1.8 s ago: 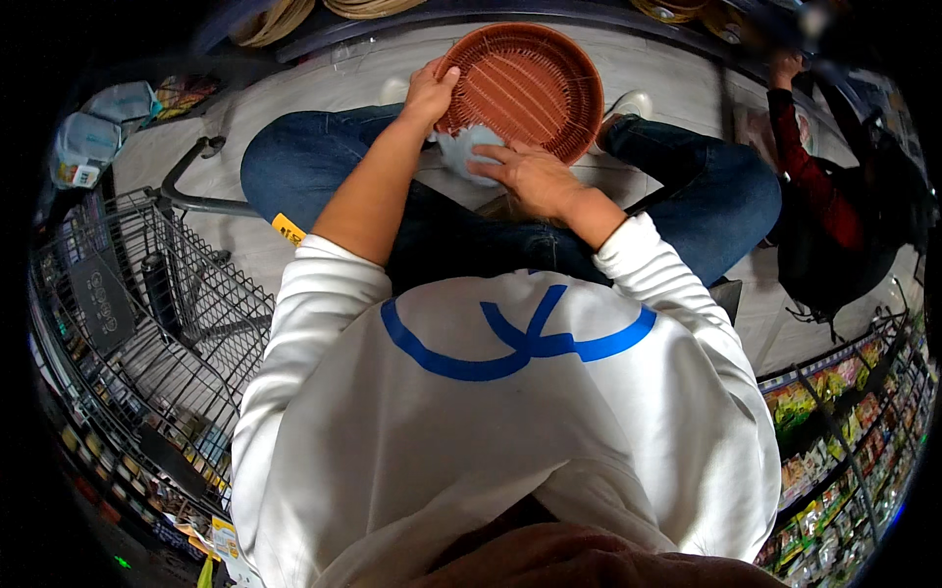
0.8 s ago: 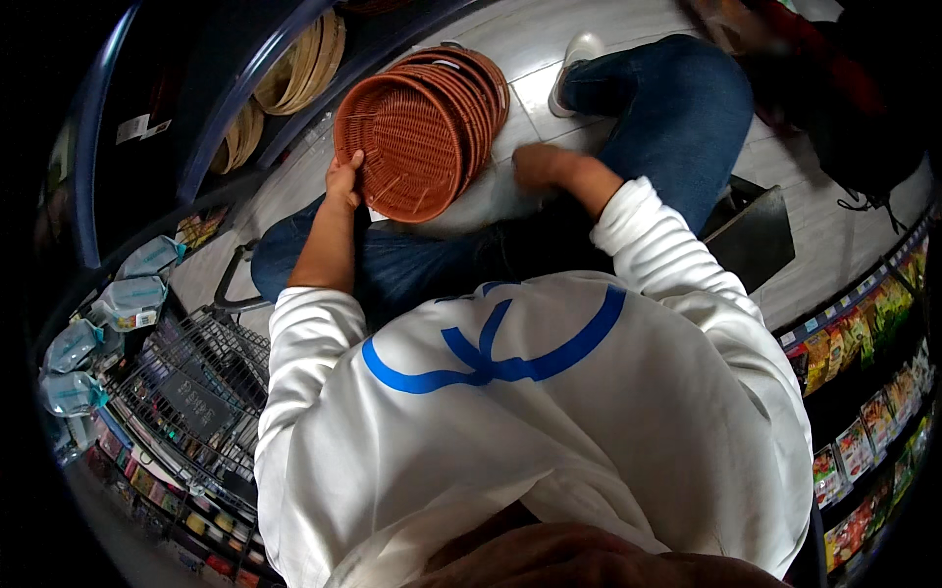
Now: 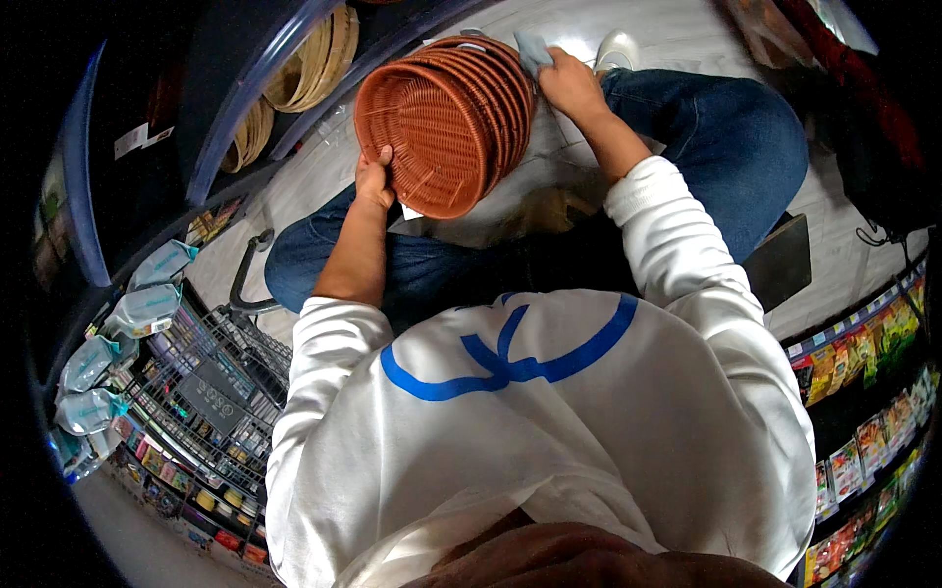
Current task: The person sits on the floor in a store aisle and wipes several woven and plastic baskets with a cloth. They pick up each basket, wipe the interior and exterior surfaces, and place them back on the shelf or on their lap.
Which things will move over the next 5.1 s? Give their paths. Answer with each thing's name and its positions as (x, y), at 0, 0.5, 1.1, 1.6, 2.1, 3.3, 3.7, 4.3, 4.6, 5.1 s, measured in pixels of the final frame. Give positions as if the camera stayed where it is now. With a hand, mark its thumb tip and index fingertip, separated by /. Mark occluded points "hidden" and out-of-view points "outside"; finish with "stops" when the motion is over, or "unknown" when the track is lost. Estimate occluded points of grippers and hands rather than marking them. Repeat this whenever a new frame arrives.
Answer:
grey-blue cloth: (533, 54) (521, 69) (516, 62) (551, 134) hidden outside outside outside outside (597, 24)
stack of reddish-brown round woven baskets: (439, 131) (440, 129) (444, 126) (460, 112) (428, 91) (193, 8) (186, 32) (189, 17) (198, 8) (198, 8)
left hand: (390, 147)/(382, 137) (390, 148)/(385, 139) (393, 144)/(388, 136) (412, 138)/(417, 128) (323, 153)/(335, 121) (151, 76)/(169, 49) (255, 51)/(263, 22) (215, 45)/(225, 22) (213, 93)/(224, 76) (397, 107)/(394, 109)
right hand: (538, 71)/(536, 58) (532, 103)/(533, 102) (530, 97)/(530, 85) (537, 67)/(524, 86) (543, 34)/(511, 46) unknown

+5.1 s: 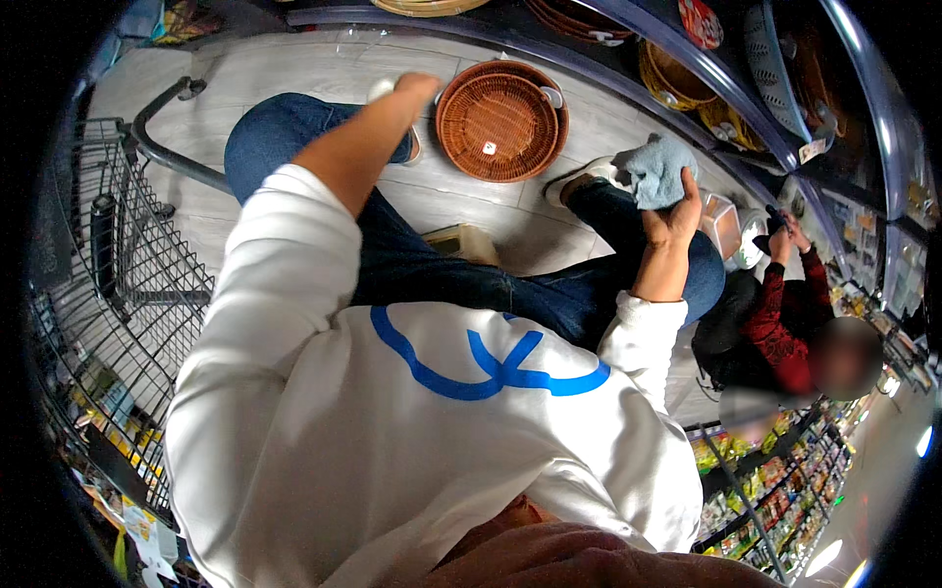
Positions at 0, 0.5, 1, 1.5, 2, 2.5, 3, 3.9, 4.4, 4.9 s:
grey-blue cloth: (656, 171) (649, 144) (662, 152) (649, 156) (554, 163) (551, 156) (541, 179) (657, 209) (595, 403) (746, 265)
stack of mixed brown wicker baskets: (500, 121) (506, 123) (508, 87) (510, 122) (515, 123) (520, 115) (523, 114) (649, 192) (598, 353) (665, 422)
left hand: (441, 79)/(432, 78) (449, 125)/(434, 120) (418, 93)/(416, 101) (425, 122)/(417, 127) (447, 122)/(413, 106) (453, 125)/(449, 127) (444, 121)/(444, 121) (474, 74)/(498, 67) (449, 89)/(491, 75) (475, 112)/(513, 92)
right hand: (687, 165)/(672, 148) (679, 148)/(670, 139) (688, 155)/(684, 145) (656, 151)/(653, 146) (559, 153)/(556, 155) (572, 135)/(545, 135) (569, 141)/(546, 139) (676, 210)/(662, 183) (583, 427)/(602, 401) (721, 326)/(740, 270)

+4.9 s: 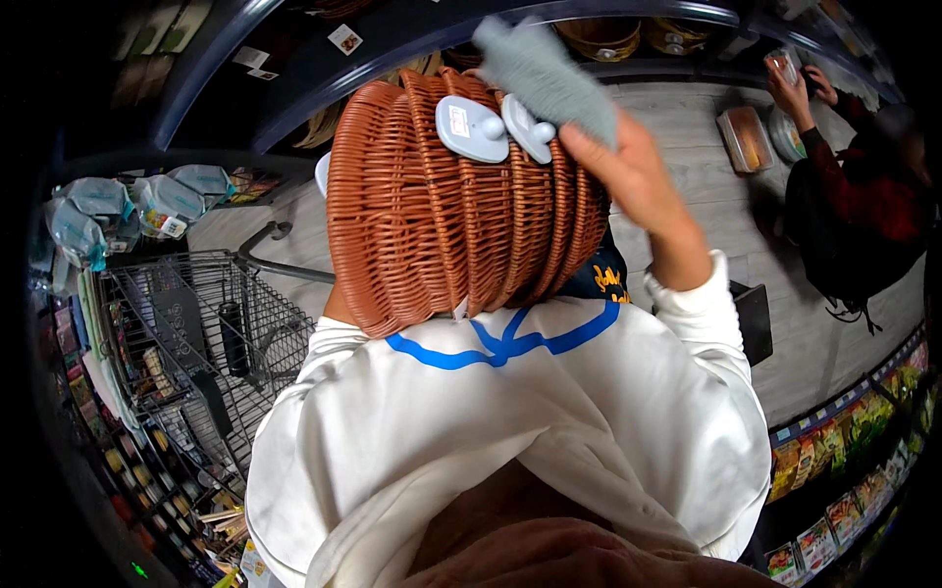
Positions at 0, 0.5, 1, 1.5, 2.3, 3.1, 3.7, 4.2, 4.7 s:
grey-blue cloth: (545, 81) (633, 248) (387, 185) (506, 281) (463, 337) (522, 124) outside (607, 148) (547, 42)
stack of mixed brown wicker baskets: (459, 203) (453, 205) (453, 192) (477, 176) (486, 176) (480, 194) (496, 186) (481, 196) (490, 182)
left hand: (409, 148)/(434, 126) (415, 152)/(437, 128) (425, 142)/(444, 116) (417, 174)/(432, 147) (419, 170)/(432, 144) (456, 118)/(468, 78) (445, 115)/(452, 78) (429, 126)/(435, 92) (412, 125)/(430, 93)
right hand: (585, 137)/(570, 91) (661, 233)/(654, 232) (462, 206)/(409, 173) (563, 303)/(539, 293) (511, 332)/(455, 311) (585, 198)/(541, 161) outside (671, 224)/(633, 181) (587, 53)/(572, 57)

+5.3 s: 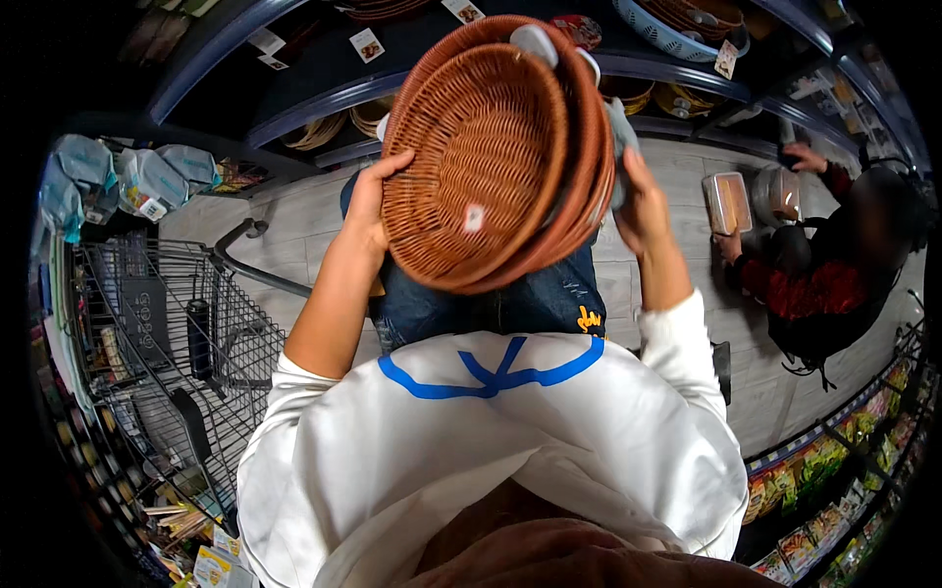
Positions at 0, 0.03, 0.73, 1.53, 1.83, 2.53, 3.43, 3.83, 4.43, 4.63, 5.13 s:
grey-blue cloth: (621, 147) (619, 147) (584, 162) (530, 188) (412, 218) (544, 75) (644, 106) (369, 212) (632, 237) (586, 235) (605, 169)
stack of mixed brown wicker baskets: (493, 154) (494, 145) (453, 157) (440, 127) (461, 116) (459, 132) (472, 134) (502, 114) (479, 135) (468, 138) (517, 57)
left hand: (406, 157)/(431, 154) (404, 152)/(429, 149) (300, 170)/(280, 163) (396, 88)/(389, 66) (404, 80)/(396, 62) (405, 92)/(402, 71) (404, 97)/(402, 73) (408, 90)/(409, 64) (399, 115)/(396, 80) (369, 149)/(395, 137) (413, 62)/(435, 69)
right hand: (625, 157)/(606, 143) (624, 134)/(607, 124) (533, 87)/(512, 90) (494, 263)/(496, 226) (426, 267)/(396, 248) (563, 138)/(557, 97) (670, 124)/(672, 98) (395, 277)/(370, 254) (653, 198)/(648, 185) (614, 170)/(590, 152) (620, 91)/(599, 84)

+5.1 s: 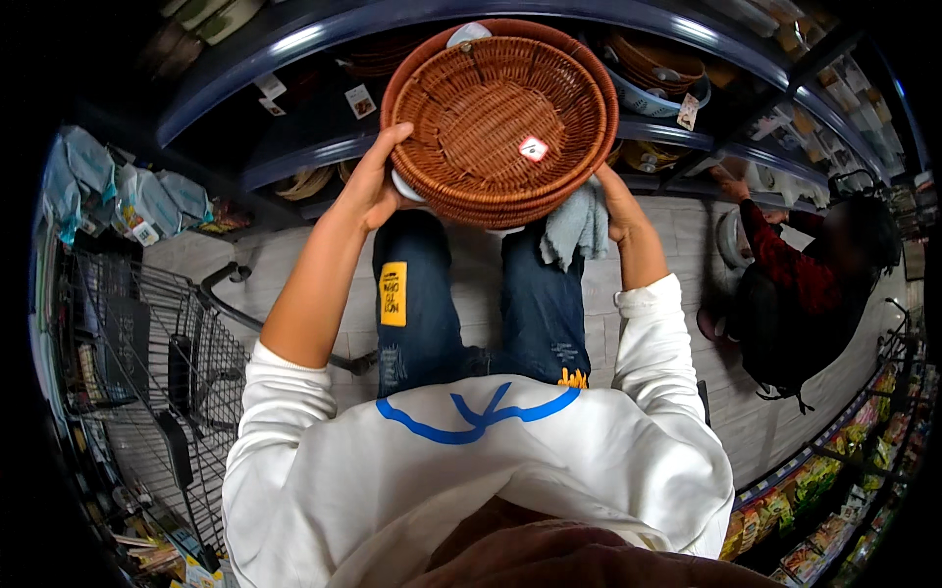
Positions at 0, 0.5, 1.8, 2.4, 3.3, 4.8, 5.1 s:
grey-blue cloth: (575, 225) (575, 164) (599, 109) (643, 230) (598, 355) (593, 205) (631, 186)
stack of mixed brown wicker baskets: (499, 122) (523, 80) (526, 44) stops
light blue plastic colander: (658, 85) (658, 85) (634, 87) (639, 132) (464, 248) (472, 250) (472, 250)
wicker basket stack with tan top basket: (655, 62) (655, 62) (638, 77) (658, 105) (463, 254) (468, 239) (459, 238)
left hand: (407, 123)/(424, 130) (453, 43)/(454, 66) (490, 57)/(495, 65) (530, 91)/(530, 113) (364, 285)/(359, 238) (362, 191)/(403, 177) (404, 231)/(404, 178)
right hand: (589, 152)/(571, 146) (589, 102)/(570, 104) (636, 88)/(626, 89) (661, 186)/(645, 187) (580, 326)/(576, 312) (565, 203)/(570, 187) (660, 133)/(671, 107)

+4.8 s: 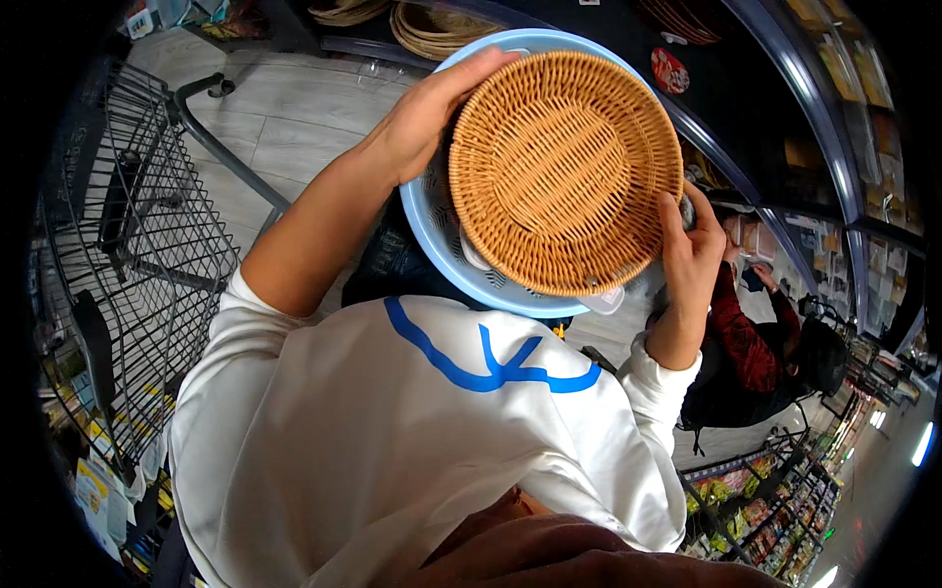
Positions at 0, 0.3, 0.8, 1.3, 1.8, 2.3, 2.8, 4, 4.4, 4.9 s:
grey-blue cloth: (686, 213) (750, 240) (555, 75) (732, 207) (523, 231) (677, 221) (686, 270) (683, 246) (722, 162) (685, 237)
wicker basket stack with tan top basket: (565, 173) (568, 173) (550, 181) (556, 175) (550, 168) (509, 138) (506, 145) (537, 206) (541, 216) (546, 216)
left hand: (486, 54)/(524, 64) (498, 124)/(525, 66) (487, 125)/(503, 72) (499, 111)/(508, 67) (498, 100)/(510, 62) (476, 89)/(488, 49) (476, 95)/(492, 53) (490, 136)/(497, 120) (482, 156)/(493, 105) (501, 146)/(508, 121)
right hand: (666, 196)/(672, 181) (803, 232)/(817, 217) (618, 99)/(608, 51) (777, 224)/(771, 178) (524, 287)/(499, 260) (668, 248)/(686, 222) (716, 257)/(721, 232) (722, 261)/(715, 242) (762, 170)/(749, 147) (664, 242)/(668, 224)

